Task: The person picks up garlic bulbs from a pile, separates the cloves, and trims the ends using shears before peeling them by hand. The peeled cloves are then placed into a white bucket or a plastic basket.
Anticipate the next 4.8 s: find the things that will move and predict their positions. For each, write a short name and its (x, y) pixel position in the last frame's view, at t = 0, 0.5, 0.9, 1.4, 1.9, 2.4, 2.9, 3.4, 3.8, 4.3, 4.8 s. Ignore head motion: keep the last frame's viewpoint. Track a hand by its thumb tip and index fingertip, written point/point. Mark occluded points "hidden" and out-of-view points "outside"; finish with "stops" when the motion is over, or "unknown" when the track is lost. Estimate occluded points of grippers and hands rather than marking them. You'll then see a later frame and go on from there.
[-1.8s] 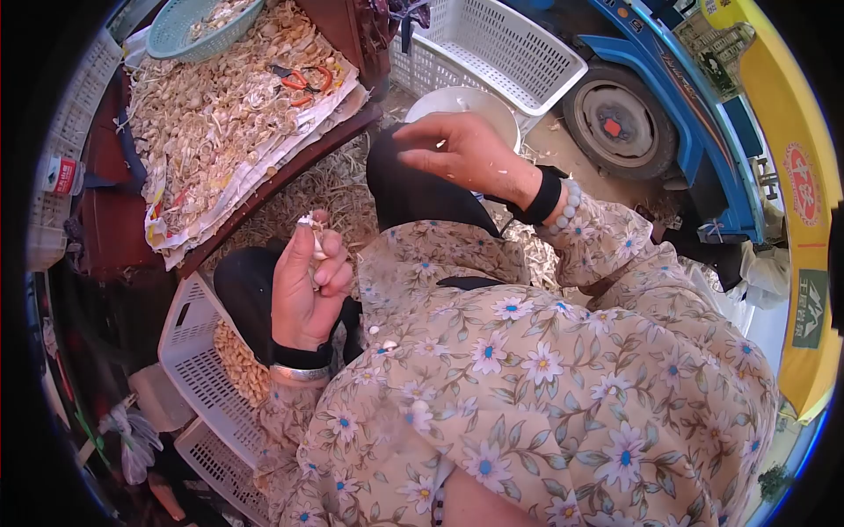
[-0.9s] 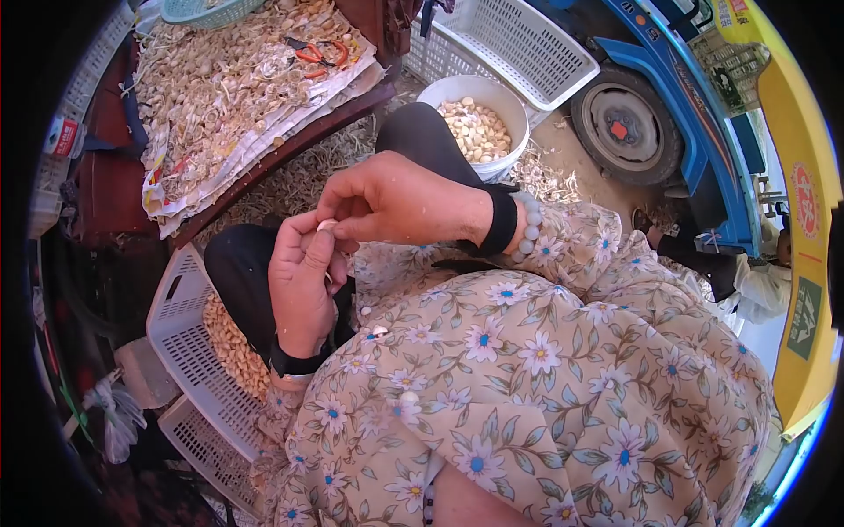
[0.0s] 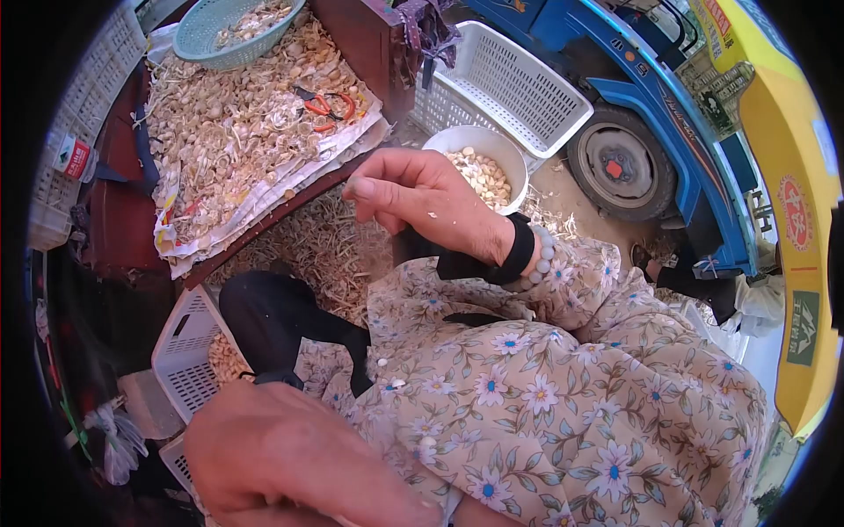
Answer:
orange-handled shears: (320, 105) (320, 105) (320, 105) (304, 102) (339, 94) (320, 41) (342, 78) (365, 80) stops
left hand: (327, 515)/(362, 474) outside outside/(192, 503) outside/(189, 519) (182, 369)/(194, 366) (211, 424)/(214, 423) (255, 437)/(257, 438) (231, 392)/(238, 408) (266, 344)/(251, 341) (323, 415)/(315, 406) (279, 396)/(267, 404)
right hand: (354, 196)/(346, 199) (282, 134)/(289, 118) (267, 161)/(263, 155) (293, 126)/(301, 115) (321, 112)/(332, 95) (288, 40)/(267, 48) (301, 83)/(284, 99) (311, 87)/(309, 100) (315, 85)/(309, 98) unknown

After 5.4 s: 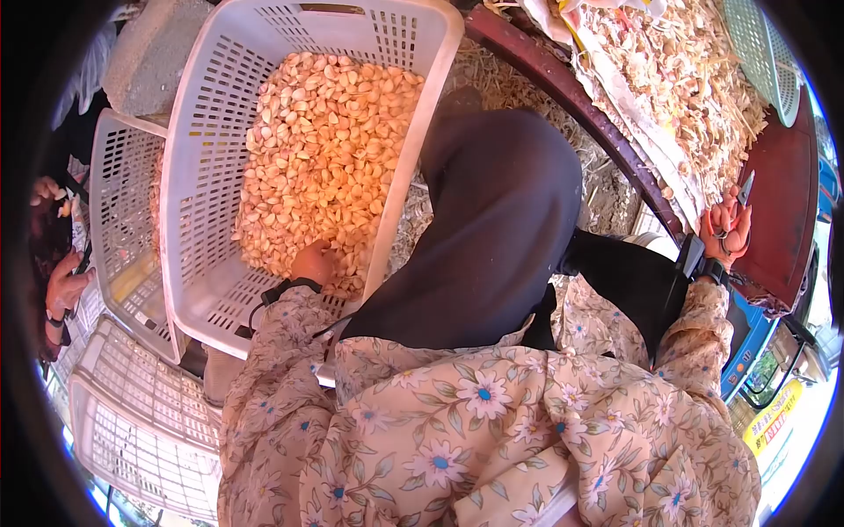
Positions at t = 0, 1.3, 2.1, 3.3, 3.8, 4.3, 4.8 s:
orange-handled shears: (733, 217) (756, 222) (717, 177) (738, 199) (724, 180) (711, 165) (732, 190)
left hand: (329, 250)/(325, 242) (696, 107)/(692, 98) (705, 146)/(695, 126) (674, 137)/(678, 128) (715, 156)/(716, 151) (711, 170)/(725, 170) (698, 167)/(705, 161)
right hand: (748, 209)/(733, 190) (762, 224)/(752, 204) (710, 186)/(719, 174) (737, 202)/(734, 188) (719, 186)/(721, 183) (706, 174)/(711, 170) (727, 194)/(731, 184)

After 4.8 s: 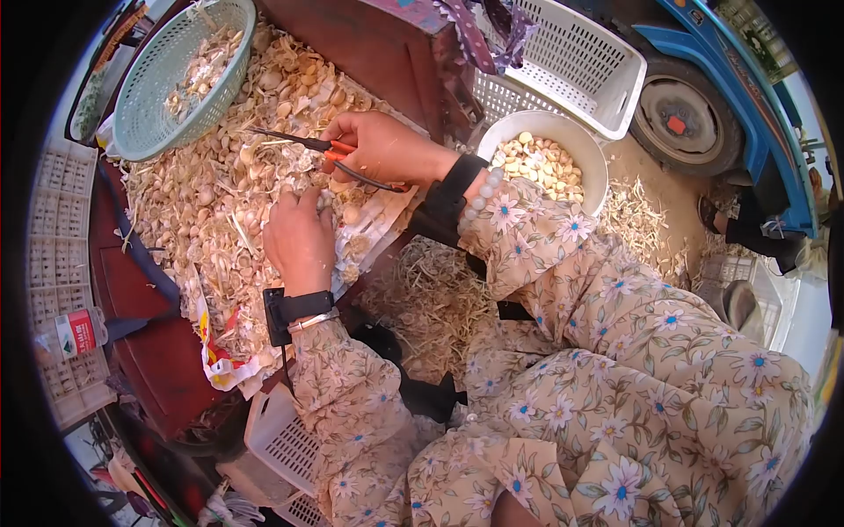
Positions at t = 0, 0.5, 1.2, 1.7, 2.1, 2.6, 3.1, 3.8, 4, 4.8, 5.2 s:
orange-handled shears: (332, 149) (327, 153) (301, 213) (317, 151) (318, 225) (318, 215) (295, 211) (285, 218) (292, 226) (303, 226) (311, 225)
handful of garlic cloves: hidden (292, 235) (285, 242) (264, 250) (267, 259) (271, 271) (267, 270) (280, 258) (277, 261) (285, 261) (294, 270)
pale garlic stem: hidden hidden hidden hidden (246, 246) (255, 247) (247, 239) (237, 228) (235, 237) hidden hidden
left hand: (322, 212)/(315, 196) (270, 220)/(274, 211) (279, 234)/(294, 226) (248, 252)/(260, 234) (262, 258)/(266, 236) (274, 269)/(278, 247) (246, 270)/(257, 243) (270, 264)/(282, 252) (274, 265)/(281, 254) (269, 264)/(276, 244) (272, 261)/(282, 247)
right hand: (332, 174)/(327, 148) (320, 193)/(307, 164) (303, 236)/(296, 207) (300, 184)/(304, 162) (334, 235)/(310, 216) (319, 241)/(303, 219) (307, 224)/(299, 202) (280, 248)/(274, 217) (280, 253)/(272, 231) (295, 275)/(282, 224) (304, 259)/(292, 235)

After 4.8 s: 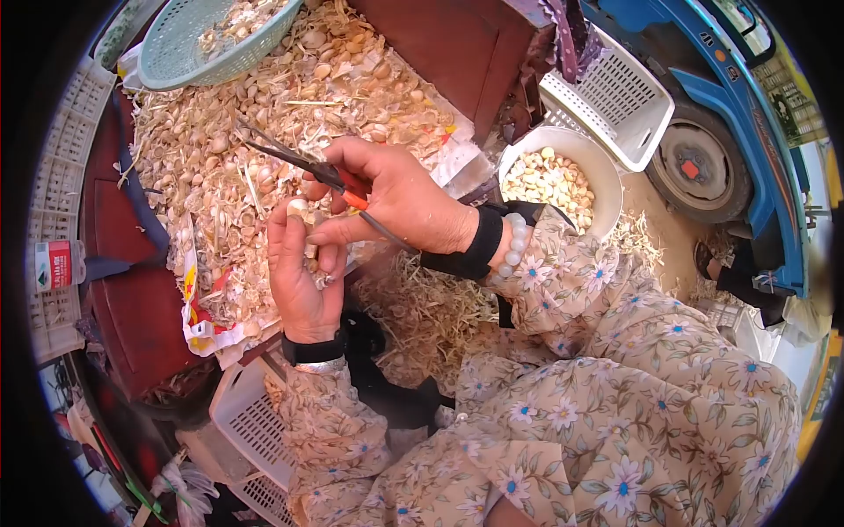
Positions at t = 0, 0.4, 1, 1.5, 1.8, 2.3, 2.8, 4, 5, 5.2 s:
orange-handled shears: (340, 184) (346, 186) (350, 178) (324, 257) (395, 157) (335, 214) (349, 202) (487, 195) (335, 189) (331, 200)
handful of garlic cloves: (305, 221) (313, 232) (315, 229) (303, 231) (295, 231) (309, 228) (329, 243) (250, 452) hidden hidden
left hand: (287, 220)/(298, 201) (288, 219)/(301, 207) (269, 222)/(304, 195) (276, 227)/(302, 193) (263, 229)/(269, 210) (274, 223)/(283, 193) (294, 221)/(315, 202) (236, 439)/(234, 430) (250, 255)/(241, 250) (228, 253)/(229, 245)
right hand: (319, 236)/(315, 177) (330, 222)/(323, 193) (332, 214)/(318, 173) (335, 271)/(316, 249) (369, 225)/(348, 186) (323, 250)/(330, 200) (333, 243)/(319, 187) (436, 241)/(425, 177) (320, 226)/(322, 204) (320, 238)/(323, 209)

